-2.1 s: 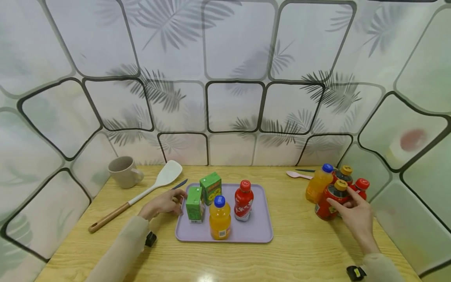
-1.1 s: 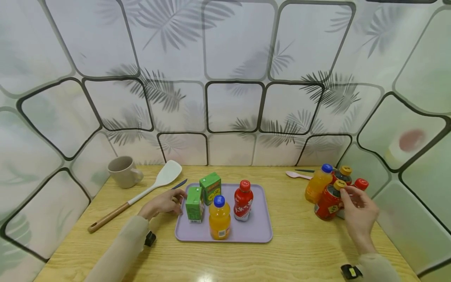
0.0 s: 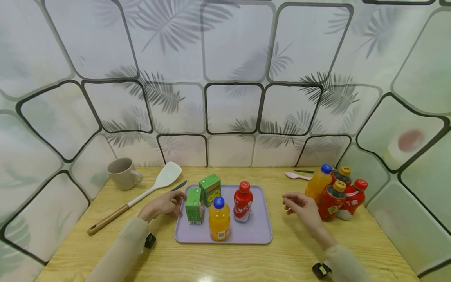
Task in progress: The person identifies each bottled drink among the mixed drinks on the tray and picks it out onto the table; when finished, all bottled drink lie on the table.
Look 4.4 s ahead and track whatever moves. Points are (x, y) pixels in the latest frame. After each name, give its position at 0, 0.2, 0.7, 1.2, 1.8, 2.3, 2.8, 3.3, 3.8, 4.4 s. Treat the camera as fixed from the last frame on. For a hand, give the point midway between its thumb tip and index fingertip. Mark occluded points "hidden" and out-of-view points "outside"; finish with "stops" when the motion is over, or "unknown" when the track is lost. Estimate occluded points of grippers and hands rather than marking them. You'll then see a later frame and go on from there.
red drink bottle with red cap: (242, 202) (242, 202) (242, 202) (242, 202) (243, 202) (249, 199) (261, 195) (269, 193) (285, 188) (297, 187)
right hand: (283, 197) (275, 198) (256, 200) (247, 196) (241, 195) (249, 192) (260, 188) (269, 186) (286, 180) (299, 179)

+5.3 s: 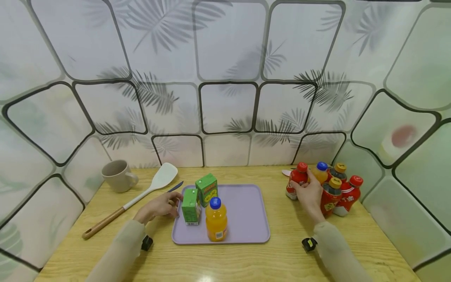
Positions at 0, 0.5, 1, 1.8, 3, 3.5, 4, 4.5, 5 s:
orange juice bottle with blue cap: (216, 221) (216, 221) (216, 221) (216, 221) (216, 221) (216, 221) (216, 221) (216, 220) (228, 212)
right hand: (299, 173) (301, 171) (301, 171) (292, 175) (244, 201) (227, 207) (218, 210) (215, 209) (227, 200)

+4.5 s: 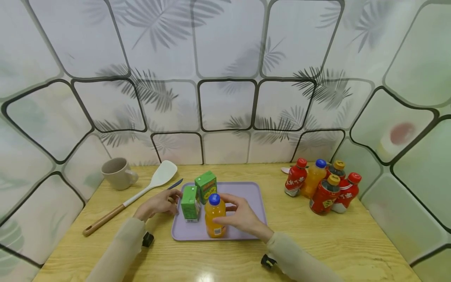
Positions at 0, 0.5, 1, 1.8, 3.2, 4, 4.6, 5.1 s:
orange juice bottle with blue cap: (216, 217) (227, 210) (243, 203) (262, 199) (294, 195) (303, 194) stops
right hand: (214, 206) (226, 198) (242, 191) (264, 187) (298, 182) (305, 182) (310, 182) (312, 179)

